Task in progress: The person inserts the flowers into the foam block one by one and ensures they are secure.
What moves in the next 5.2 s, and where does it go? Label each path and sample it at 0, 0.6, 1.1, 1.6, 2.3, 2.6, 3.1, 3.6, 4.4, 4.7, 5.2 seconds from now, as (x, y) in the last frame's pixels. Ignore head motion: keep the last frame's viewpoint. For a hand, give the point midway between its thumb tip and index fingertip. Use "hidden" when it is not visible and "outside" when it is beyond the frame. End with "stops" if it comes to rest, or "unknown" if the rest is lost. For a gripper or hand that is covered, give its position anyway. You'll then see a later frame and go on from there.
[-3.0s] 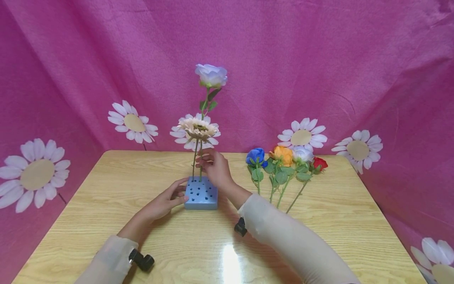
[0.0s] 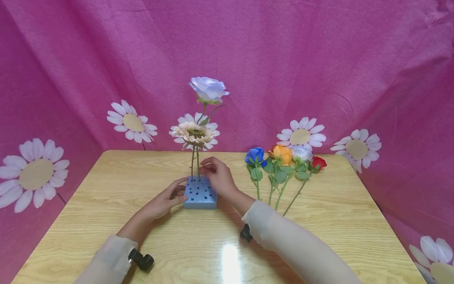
right hand: (205, 166) (213, 167) (222, 169) (229, 173) (240, 176) (245, 179) (252, 183) (258, 186) (260, 192) (259, 194) (258, 197)

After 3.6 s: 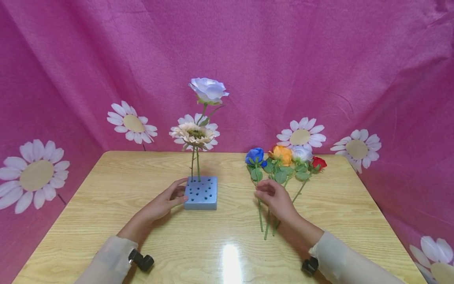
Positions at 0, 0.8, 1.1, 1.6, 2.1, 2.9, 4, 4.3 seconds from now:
right hand: (258, 187) (260, 193) (259, 194) (258, 197) (257, 196) (255, 188) (250, 191) (248, 193)

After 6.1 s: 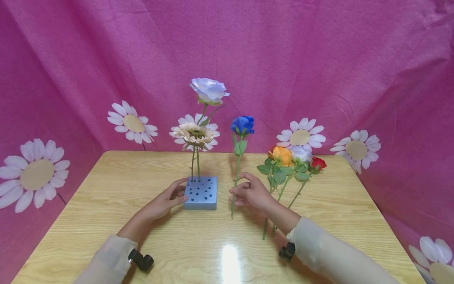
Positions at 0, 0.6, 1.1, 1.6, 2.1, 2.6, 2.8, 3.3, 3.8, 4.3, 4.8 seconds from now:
blue rose: (240, 149) (236, 140) (231, 133) (228, 128) (226, 127) (223, 128) (221, 128) (218, 128) (217, 130) (216, 131) (214, 138)
right hand: (239, 182) (231, 175) (225, 169) (221, 165) (217, 163) (216, 164) (216, 165) (215, 166) (214, 167) (213, 168) (213, 173)

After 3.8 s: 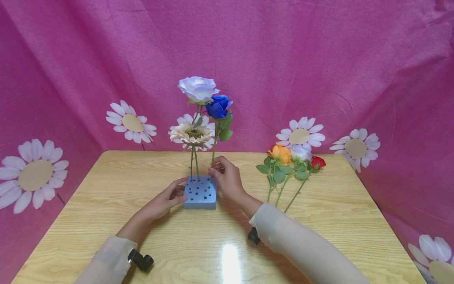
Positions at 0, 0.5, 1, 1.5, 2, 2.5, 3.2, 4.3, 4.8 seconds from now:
blue rose: (216, 129) (216, 130) (213, 138) stops
right hand: (214, 167) (213, 168) (212, 172) (213, 174) (213, 175) (213, 174) (215, 174) (230, 176) (236, 177)

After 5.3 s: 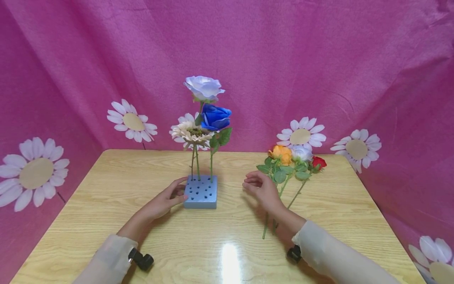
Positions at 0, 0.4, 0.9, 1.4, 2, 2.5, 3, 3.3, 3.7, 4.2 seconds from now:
right hand: (247, 179) (253, 182) (264, 185) (271, 189) (271, 192) (269, 193) (270, 192) (271, 192) (271, 191) (273, 187)

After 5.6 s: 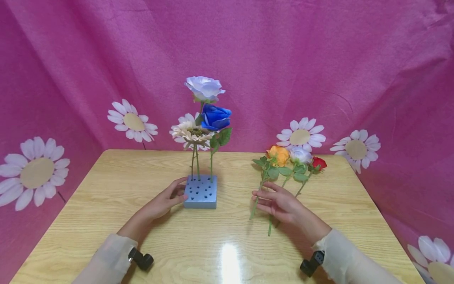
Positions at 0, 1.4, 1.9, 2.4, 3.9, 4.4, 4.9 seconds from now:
orange rose: (267, 171) (264, 162) (261, 154) (258, 143) (222, 131) (210, 131) (199, 132)
right hand: (263, 185) (252, 190) (248, 191) (244, 190) (215, 180) (203, 177) (195, 174)

